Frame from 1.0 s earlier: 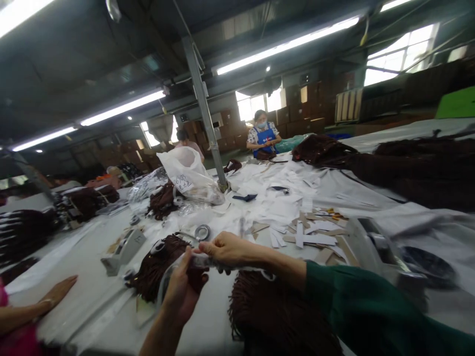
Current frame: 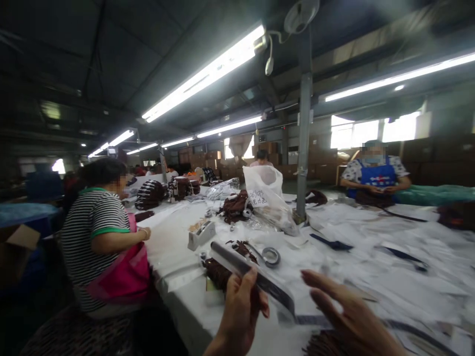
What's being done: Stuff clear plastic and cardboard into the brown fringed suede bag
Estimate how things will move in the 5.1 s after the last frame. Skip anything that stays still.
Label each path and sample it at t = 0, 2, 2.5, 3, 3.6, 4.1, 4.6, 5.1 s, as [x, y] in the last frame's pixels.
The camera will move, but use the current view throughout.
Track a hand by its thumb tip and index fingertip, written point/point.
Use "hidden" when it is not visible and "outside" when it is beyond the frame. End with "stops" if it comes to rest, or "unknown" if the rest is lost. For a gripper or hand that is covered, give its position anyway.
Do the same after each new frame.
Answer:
strap wrapped in clear plastic: [256, 281] hidden outside outside outside outside outside outside

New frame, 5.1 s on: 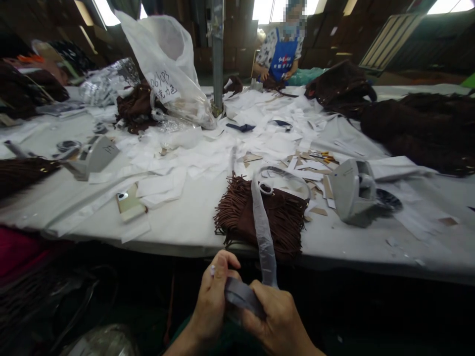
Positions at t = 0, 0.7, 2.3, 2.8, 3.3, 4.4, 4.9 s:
strap wrapped in clear plastic: [245, 295] [245, 295] [289, 279] [255, 261] [259, 297] [324, 308] [246, 294]
left hand: [221, 255]/[233, 267] [234, 269]/[238, 269] [183, 241]/[186, 255] [168, 236]/[170, 242] [237, 262]/[235, 278] [258, 282]/[253, 289] [246, 267]/[245, 279]
right hand: [238, 302]/[248, 311] [238, 298]/[243, 302] unknown

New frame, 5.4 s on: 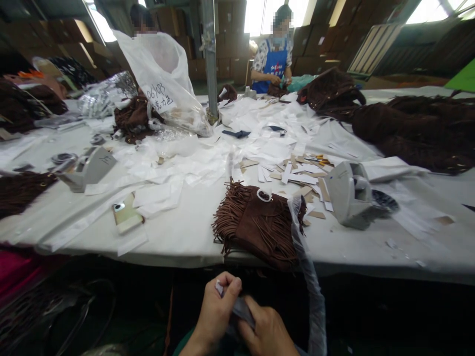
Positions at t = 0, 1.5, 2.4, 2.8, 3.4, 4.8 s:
strap wrapped in clear plastic: [242, 310] [244, 318] [276, 292] [348, 104] [303, 110] [312, 112]
left hand: [240, 275]/[236, 290] [239, 273]/[236, 293] [260, 256]/[261, 271] [472, 54]/[382, 95] [297, 91]/[284, 116] [365, 76]/[349, 101]
right hand: [243, 315]/[239, 314] [247, 351]/[232, 301] [274, 297]/[267, 297] [341, 124]/[353, 146] [328, 101]/[336, 123] unknown

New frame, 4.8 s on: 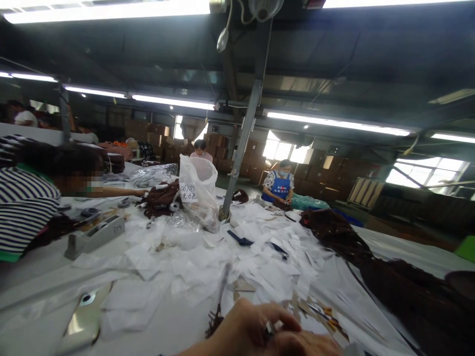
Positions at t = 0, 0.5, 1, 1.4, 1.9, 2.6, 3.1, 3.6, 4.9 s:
strap wrapped in clear plastic: [272, 331] [266, 283] [262, 252] [308, 235] [307, 227] [290, 230] [286, 257] [280, 274] [274, 291]

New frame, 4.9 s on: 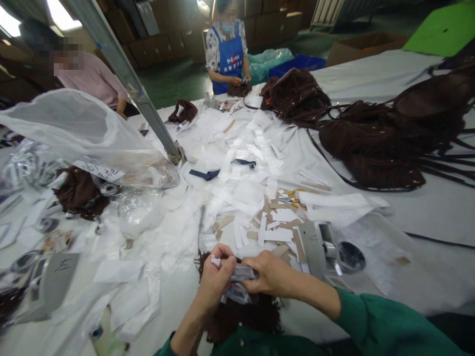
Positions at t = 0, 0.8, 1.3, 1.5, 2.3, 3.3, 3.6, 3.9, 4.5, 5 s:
brown fringed suede bag: [241, 309] [241, 309] [241, 309] [241, 309] [241, 309] [237, 300] [236, 319] [239, 308] stops
strap wrapped in clear plastic: [239, 276] [240, 280] [238, 279] [237, 276] [234, 266] [222, 268] [219, 288] stops
left hand: [238, 261]/[233, 258] [240, 256]/[240, 262] [237, 258]/[238, 282] [239, 269]/[242, 275] [237, 277]/[236, 276] [224, 275]/[225, 272] [224, 297]/[224, 293] [222, 301]/[224, 296] [224, 305]/[224, 300] [221, 301]/[222, 299]
right hand: [246, 286]/[244, 278] [237, 285]/[241, 275] [241, 276]/[246, 272] [244, 272]/[245, 270] [259, 284]/[250, 255] [259, 276]/[252, 259] [263, 296]/[248, 282] [275, 299]/[257, 283] stops

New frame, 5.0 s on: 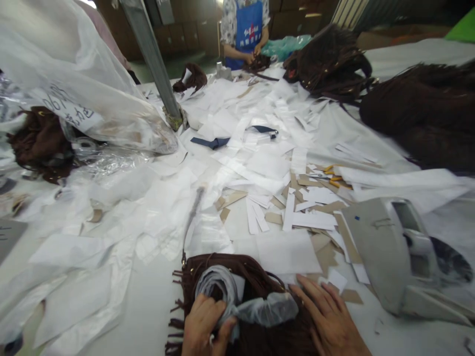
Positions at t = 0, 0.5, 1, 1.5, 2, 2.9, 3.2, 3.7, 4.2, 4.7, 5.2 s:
strap wrapped in clear plastic: [221, 292] [215, 310] [216, 344] [216, 335] [219, 326] stops
small cardboard strip: hidden hidden hidden hidden hidden [227, 209] [245, 219] [246, 239] [247, 232] [254, 242] [261, 271]
left hand: [228, 314]/[228, 311] [226, 323]/[225, 314] outside outside/[229, 353] [233, 351]/[232, 347] [232, 354]/[230, 351] [232, 355]/[230, 351] [233, 352]/[229, 348] [233, 354]/[229, 350] [233, 352]/[229, 351] [231, 350]/[226, 350]
right hand: [318, 314]/[290, 287] [311, 324]/[291, 295] [316, 332]/[296, 312] [261, 222]/[254, 211] [238, 207]/[236, 199] [233, 211]/[237, 207] [261, 220]/[259, 223] [253, 244]/[258, 240] [254, 239]/[257, 241] [256, 247]/[257, 244] [271, 297]/[270, 272]

